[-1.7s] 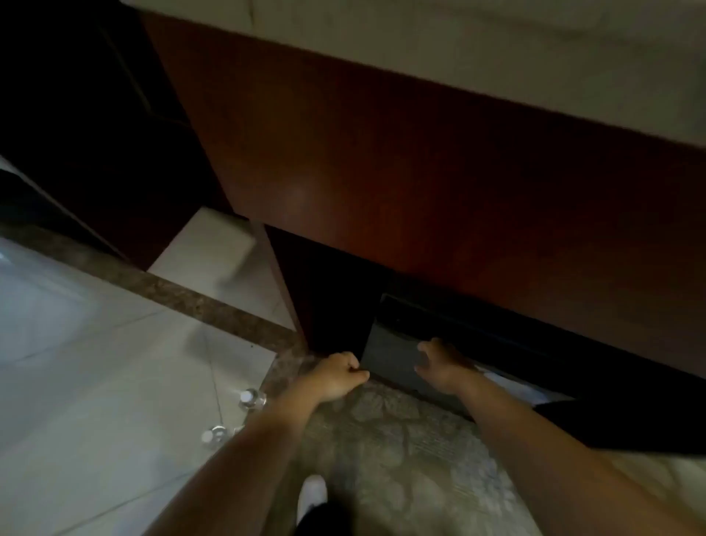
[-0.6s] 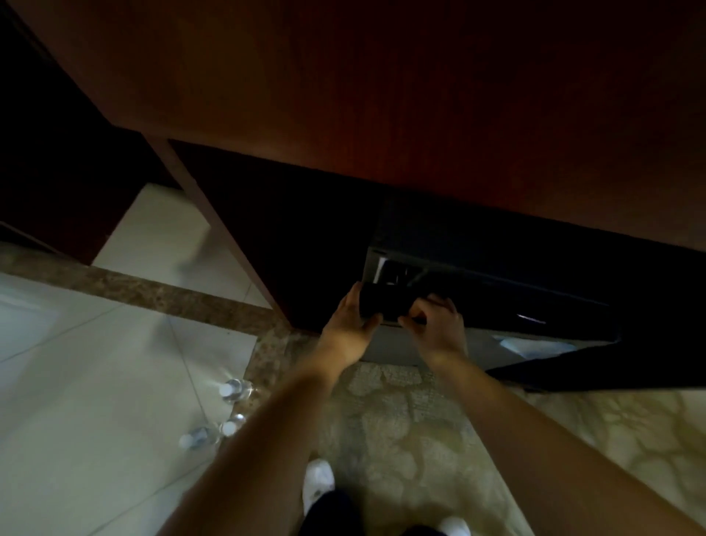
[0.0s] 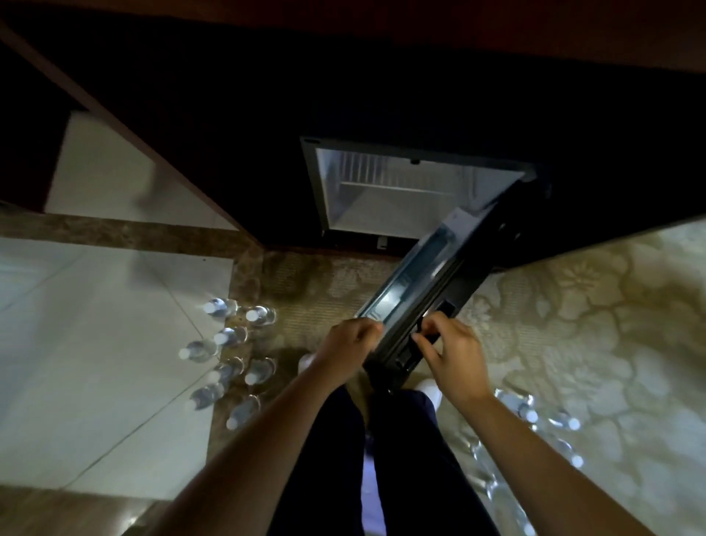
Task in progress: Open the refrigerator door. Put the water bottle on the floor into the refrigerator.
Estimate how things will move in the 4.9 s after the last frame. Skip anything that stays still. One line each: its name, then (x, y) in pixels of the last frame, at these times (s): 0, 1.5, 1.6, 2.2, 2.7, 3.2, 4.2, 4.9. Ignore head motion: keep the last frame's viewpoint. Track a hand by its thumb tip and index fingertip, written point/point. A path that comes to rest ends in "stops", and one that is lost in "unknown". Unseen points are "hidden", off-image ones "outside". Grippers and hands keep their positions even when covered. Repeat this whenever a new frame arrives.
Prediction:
black mini fridge door: (447, 276) (565, 306) (567, 304) (456, 274) stops
clear water bottle with white cap: (260, 316) (260, 316) (260, 316) (260, 316) (260, 316) (260, 316) (259, 313) (303, 278)
left hand: (381, 325)/(382, 349) (627, 320)/(626, 323) (612, 323)/(612, 329) (424, 325)/(427, 335) (291, 351)/(291, 352) (272, 344)/(275, 348) (275, 312)/(258, 309) (311, 282)/(300, 273)
right hand: (415, 339)/(423, 338) (672, 345)/(680, 334) (673, 343)/(674, 332) (467, 321)/(463, 314) (319, 332)/(320, 323) (283, 334)/(284, 327) (253, 314)/(241, 306) (291, 277)/(288, 268)

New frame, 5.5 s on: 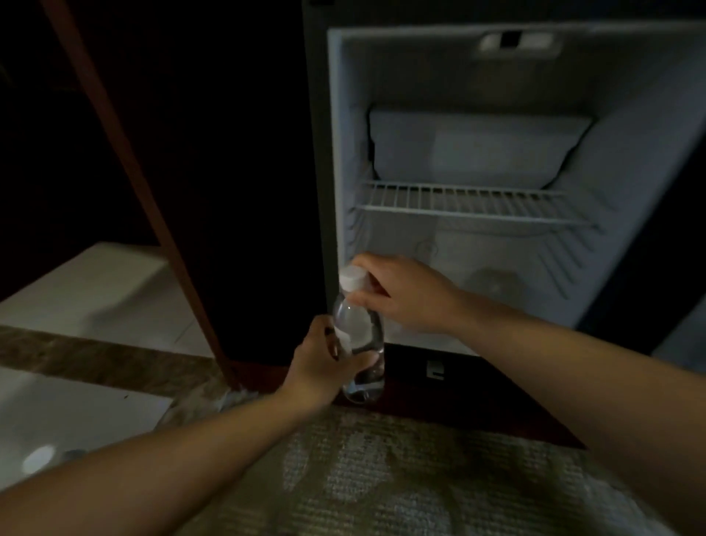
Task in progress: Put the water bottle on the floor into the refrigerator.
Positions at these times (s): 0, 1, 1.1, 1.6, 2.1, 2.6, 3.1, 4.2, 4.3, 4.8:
clear water bottle with white cap: (359, 336) (416, 280) (413, 280) (414, 281) (399, 258) (387, 245) (383, 244) (381, 236) stops
clear water bottle with white cap: (57, 461) (57, 461) (57, 461) (57, 461) (57, 461) (57, 461) (57, 461) (57, 461) (57, 461) (69, 485)
left hand: (374, 352)/(349, 323) (415, 307)/(403, 274) (412, 306)/(402, 279) (397, 285)/(405, 282) (384, 270)/(398, 274) (384, 258)/(384, 257) (381, 263)/(379, 262) (218, 362)/(218, 368) (168, 385)/(158, 393) (66, 467)/(56, 449)
right hand: (343, 294)/(351, 277) (411, 247)/(431, 245) (408, 250)/(428, 248) (411, 295)/(420, 259) (395, 259)/(407, 244) (395, 261)/(396, 253) (394, 259)/(390, 256) (269, 339)/(282, 345) (233, 359)/(243, 362) (126, 453)/(135, 446)

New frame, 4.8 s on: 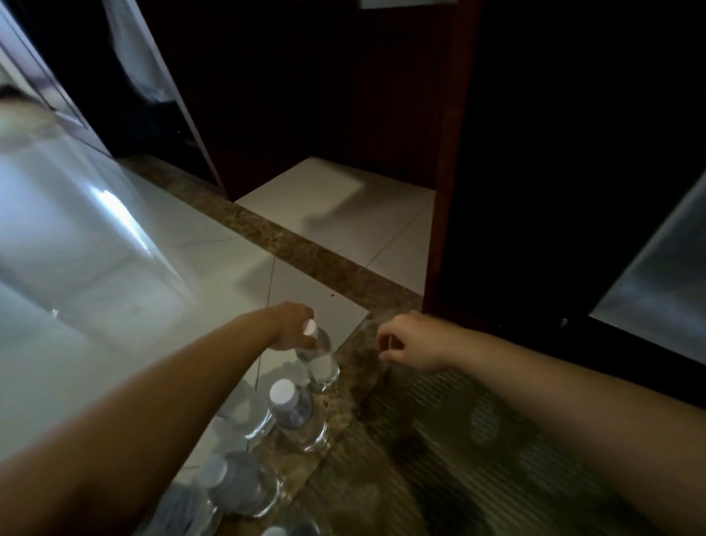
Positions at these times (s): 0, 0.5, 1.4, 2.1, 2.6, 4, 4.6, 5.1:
clear water bottle with white cap: (318, 356) (335, 363) (690, 266) outside outside (697, 229) stops
left hand: (320, 341)/(309, 324) (348, 333)/(334, 317) (679, 258)/(672, 227) outside outside (680, 265)/(666, 272) (693, 242)/(670, 267) (648, 220)/(625, 244)
right hand: (374, 354)/(375, 349) (386, 376)/(375, 328) (603, 306)/(629, 233) outside (688, 278)/outside outside/(690, 262) outside outside

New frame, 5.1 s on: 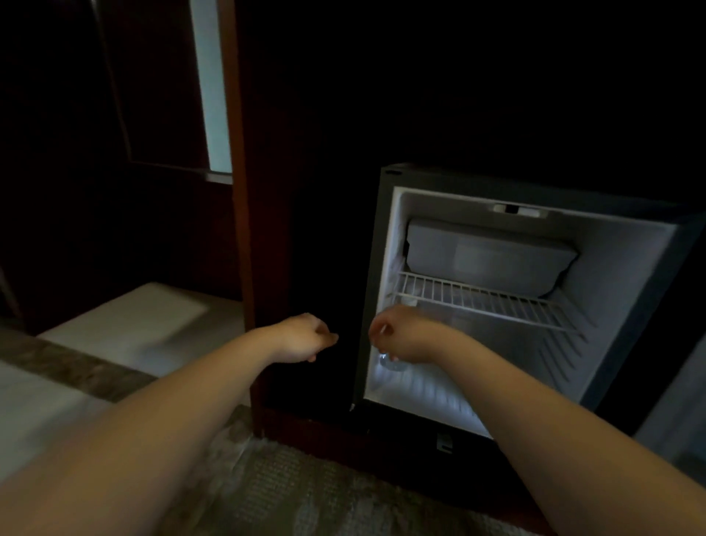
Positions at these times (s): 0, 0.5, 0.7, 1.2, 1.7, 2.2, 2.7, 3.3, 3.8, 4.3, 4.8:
clear water bottle with white cap: hidden outside outside outside outside outside (322, 407) (434, 363) (427, 355) (428, 350) (433, 341)
left hand: (338, 336)/(332, 350) (218, 450)/(204, 464) outside/(151, 534) outside outside outside/(188, 506) (352, 413)/(334, 377) (445, 371)/(432, 348) (434, 381)/(418, 355) (416, 377)/(415, 358) (425, 357)/(410, 336)
right hand: (374, 339)/(372, 346) (241, 411)/(247, 410) (191, 487)/(198, 481) outside outside (127, 526)/(163, 486) (307, 362)/(334, 357) (426, 327)/(436, 322) (426, 327)/(434, 326) (413, 362)/(430, 346) (427, 353)/(441, 342)

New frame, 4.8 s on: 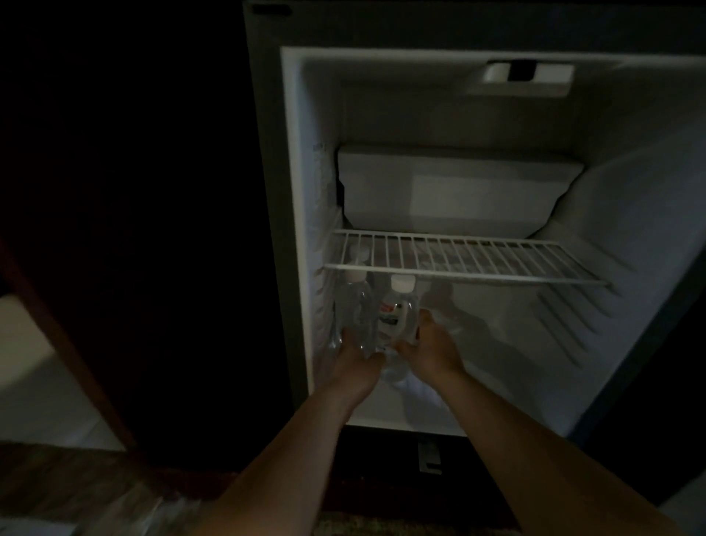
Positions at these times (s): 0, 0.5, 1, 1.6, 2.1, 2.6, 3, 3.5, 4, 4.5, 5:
clear water bottle with white cap: (397, 324) (393, 299) (391, 295) (392, 284) stops
left hand: (388, 348)/(364, 320) (377, 352)/(346, 318) (376, 359)/(349, 320) (372, 362)/(356, 328) (339, 405)/(321, 401) outside unknown
right hand: (390, 339)/(406, 319) (391, 309)/(410, 301) (399, 307)/(409, 308) (402, 328)/(396, 337) (400, 350)/(399, 351) (191, 411)/(205, 406) outside outside outside outside outside

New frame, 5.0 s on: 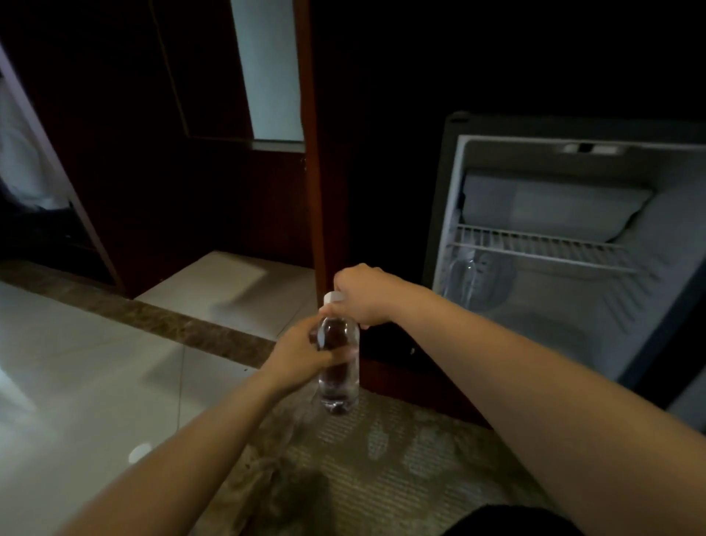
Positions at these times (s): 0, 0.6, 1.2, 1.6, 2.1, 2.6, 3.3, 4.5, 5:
clear water bottle with white cap: (338, 355) (456, 290) (495, 309) (488, 311) (487, 311) (485, 295) (481, 291) stops
left hand: (358, 350)/(349, 326) (480, 277)/(463, 257) (490, 309)/(481, 297) (481, 314)/(474, 298) (471, 314)/(473, 307) (482, 305)/(488, 300) (481, 309)/(481, 316) (227, 368)/(232, 369) outside
right hand: (318, 306)/(341, 312) (453, 231)/(461, 233) (500, 268)/(506, 269) (490, 279)/(500, 275) (489, 311)/(496, 302) (496, 295)/(491, 301) (495, 312)/(492, 323) (249, 393)/(258, 387) (165, 526)/(156, 497)

